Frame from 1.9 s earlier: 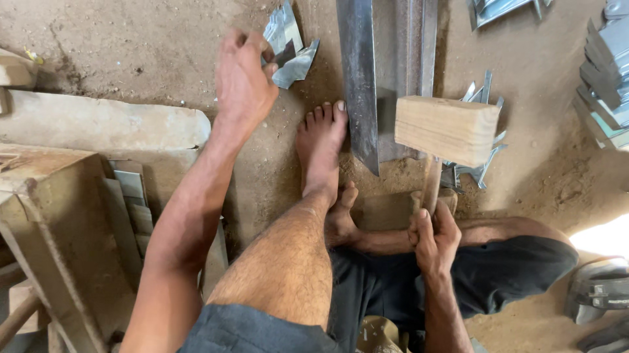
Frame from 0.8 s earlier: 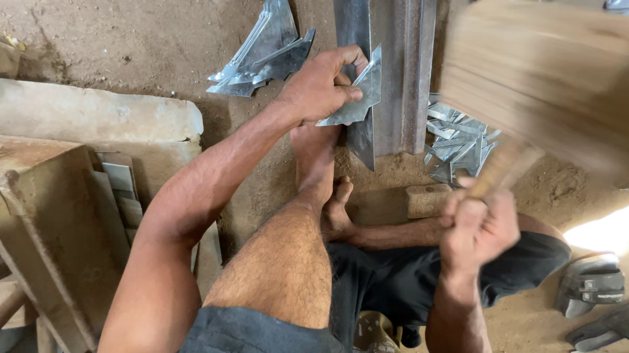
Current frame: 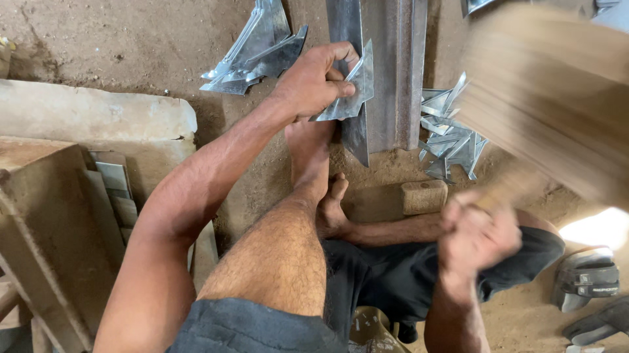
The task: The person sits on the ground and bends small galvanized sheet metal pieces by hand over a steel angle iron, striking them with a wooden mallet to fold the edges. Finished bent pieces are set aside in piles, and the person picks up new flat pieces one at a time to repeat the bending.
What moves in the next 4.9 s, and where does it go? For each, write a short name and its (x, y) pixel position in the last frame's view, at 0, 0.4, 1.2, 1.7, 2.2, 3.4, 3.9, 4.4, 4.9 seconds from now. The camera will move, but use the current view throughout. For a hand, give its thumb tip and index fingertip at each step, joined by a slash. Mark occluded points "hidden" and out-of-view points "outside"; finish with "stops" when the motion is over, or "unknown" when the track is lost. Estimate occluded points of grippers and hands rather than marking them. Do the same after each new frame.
wooden mallet: (545, 113) (489, 88) (515, 68) (586, 190) (476, 79) (547, 119) (455, 149) (452, 144) (521, 149)
triangular galvanized sheet metal piece: (354, 90) (354, 90) (354, 86) (356, 83) (356, 86) (399, 67) (392, 88) (382, 114) (354, 60)
left hand: (351, 90)/(354, 75) (352, 88)/(356, 64) (353, 90)/(344, 80) (358, 85)/(342, 79) (362, 91)/(349, 98) (388, 47)/(383, 41) (373, 149)/(397, 149) (374, 119)/(364, 117) (343, 53)/(338, 57)
right hand: (472, 210)/(457, 206) (436, 169)/(433, 174) (450, 158)/(427, 169) (532, 204)/(479, 188) (430, 158)/(420, 166) (452, 186)/(483, 165) (428, 223)/(461, 201) (419, 178)/(441, 154) (437, 201)/(439, 202)

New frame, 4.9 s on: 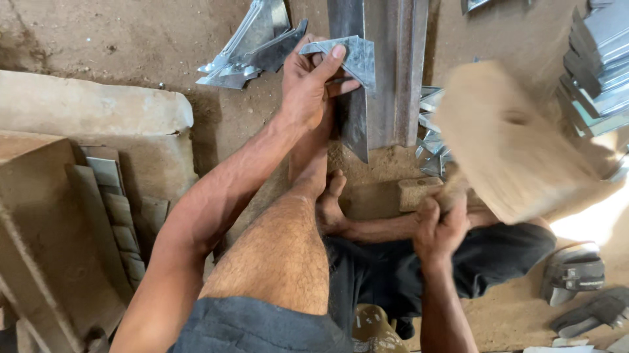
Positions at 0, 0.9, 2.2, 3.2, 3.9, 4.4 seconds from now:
wooden mallet: (511, 147) (457, 96) (531, 77) (505, 116) (481, 65) (553, 96)
triangular galvanized sheet metal piece: (351, 58) (352, 58) (354, 59) (349, 63) (348, 56) (415, 67)
left hand: (340, 51)/(335, 55) (342, 51)/(335, 55) (345, 48)/(338, 48) (351, 65)/(331, 39) (354, 66)/(335, 33) (374, 105)/(395, 82)
right hand: (430, 199)/(432, 199) (434, 173)/(426, 186) (465, 160)/(433, 170) (447, 166)/(408, 178) (439, 148)/(410, 162) (475, 170)/(465, 160)

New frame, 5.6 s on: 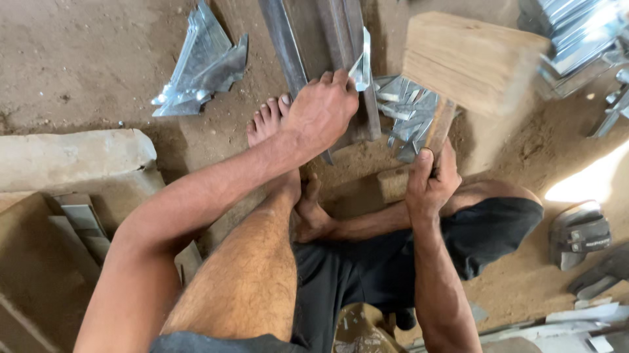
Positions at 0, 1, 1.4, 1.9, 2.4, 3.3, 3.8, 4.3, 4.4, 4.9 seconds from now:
wooden mallet: (469, 75) (386, 144) (419, 111) (422, 72) (451, 74) (545, 208) (464, 103) (392, 74) (468, 48) (482, 99)
triangular galvanized sheet metal piece: (224, 71) (252, 72) (310, 97) (312, 95) (313, 96) (312, 92) (313, 92) (312, 85) (310, 88) (350, 60)
left hand: (334, 105)/(337, 91) (237, 88)/(240, 71) (310, 100)/(307, 78) (309, 97)/(307, 78) (310, 96)/(309, 80) (309, 95)/(302, 82) (310, 94)/(303, 86) (313, 89)/(297, 85) (312, 87)/(296, 85) (335, 92)/(326, 80)
right hand: (420, 149)/(427, 132) (383, 210)/(392, 195) (402, 185)/(402, 187) (402, 160)/(400, 156) (403, 152)/(408, 157) (430, 208)/(416, 200) (400, 155)/(387, 162) (409, 142)/(387, 148) (420, 139)/(392, 149) (424, 170)/(425, 165)

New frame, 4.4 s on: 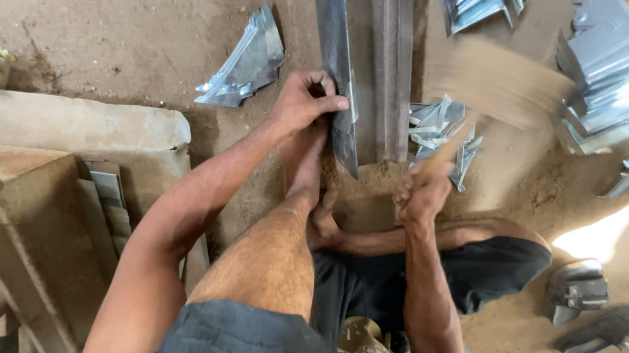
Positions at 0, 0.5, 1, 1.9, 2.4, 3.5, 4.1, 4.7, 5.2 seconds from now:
wooden mallet: (499, 93) (505, 143) (459, 95) (436, 161) (436, 154) (455, 124) (430, 89) (594, 194) (576, 128)
triangular galvanized sheet metal piece: (347, 103) (394, 85) (388, 76) (373, 117) (364, 143) (344, 80) (340, 79) stops
left hand: (348, 102)/(333, 98) (372, 111)/(367, 100) (383, 61)/(380, 53) (366, 151)/(376, 146) (363, 142)/(353, 139) (333, 71)/(333, 75) (333, 71)/(337, 73) (334, 71)/(337, 71) (338, 73)/(327, 47)
right hand: (439, 169)/(410, 174) (438, 199)/(440, 194) (436, 179)/(460, 157) (414, 231)/(445, 212) (396, 193)/(417, 170) (417, 183)/(419, 191) (429, 169)/(416, 180) (476, 193)/(443, 195) (500, 209)/(455, 214)

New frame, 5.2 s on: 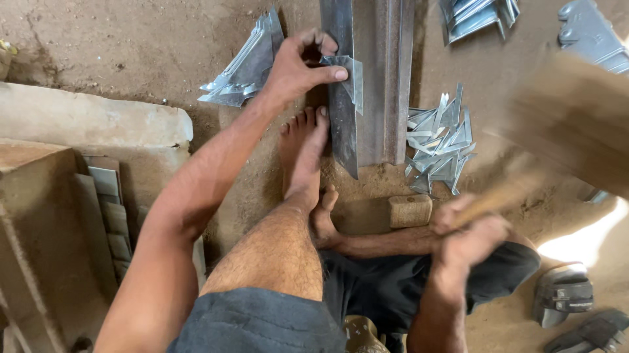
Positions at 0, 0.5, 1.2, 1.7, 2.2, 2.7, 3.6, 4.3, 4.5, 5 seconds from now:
wooden mallet: (575, 132) (550, 119) (503, 124) (452, 107) (505, 139) (490, 136) (407, 141) (447, 129) (440, 119) (403, 101)
triangular galvanized sheet metal piece: (349, 77) (339, 80) (381, 80) (395, 86) (391, 96) (400, 95) hidden hidden hidden hidden
triangular galvanized sheet metal piece: hidden hidden hidden hidden hidden hidden (270, 56) (349, 113) (349, 111) (344, 116)
left hand: (346, 75)/(334, 51) (345, 84)/(325, 55) (371, 85)/(376, 70) (360, 117)/(371, 106) (364, 121)/(367, 111) (365, 124)/(374, 116) (254, 68)/(236, 35) (349, 115)/(351, 94) (349, 111)/(350, 95) (348, 110)/(350, 90)
right hand: (502, 210)/(458, 216) (455, 182)/(414, 177) (435, 181)/(428, 182) (424, 174)/(433, 156) (435, 184)/(448, 168) (438, 191)/(450, 179) (381, 199)/(393, 183) (417, 201)/(414, 210) (412, 193)/(409, 200) (410, 184)/(416, 189)

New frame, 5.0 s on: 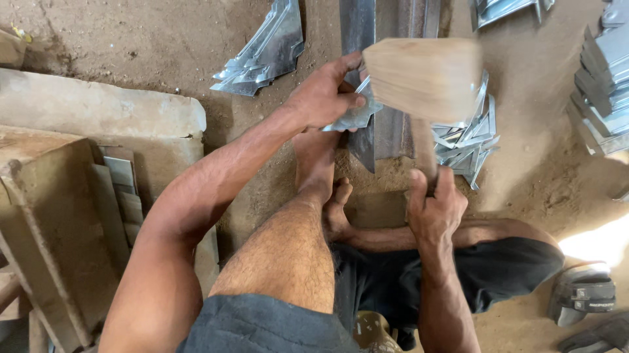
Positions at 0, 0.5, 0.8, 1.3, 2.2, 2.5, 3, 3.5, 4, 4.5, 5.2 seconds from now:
wooden mallet: (423, 90) (585, 211) (492, 92) (565, 121) (525, 107) (520, 126) (500, 100) (495, 114) (449, 158) (454, 152) (499, 139)
triangular galvanized sheet metal piece: (360, 106) (363, 98) (363, 96) (360, 96) (362, 93) (371, 92) (403, 71) (400, 73) (386, 84) (368, 98) (360, 71)
left hand: (364, 99)/(367, 79) (359, 97)/(364, 81) (363, 98)/(367, 74) (357, 100)/(351, 90) (362, 95)/(345, 95) (374, 124)/(359, 115) (404, 61)/(397, 44) (405, 64)/(400, 41) (382, 187)/(395, 179) (363, 103)/(354, 101) (349, 64)/(342, 73)
right hand: (428, 177)/(433, 183) (480, 241)/(462, 229) (437, 177)/(436, 175) (460, 193)/(446, 202) (444, 167)/(416, 175) (447, 187)/(435, 189) (450, 181)/(478, 163) (435, 187)/(462, 169) (420, 226)/(446, 208) (425, 190)/(457, 169) (434, 201)/(431, 196)

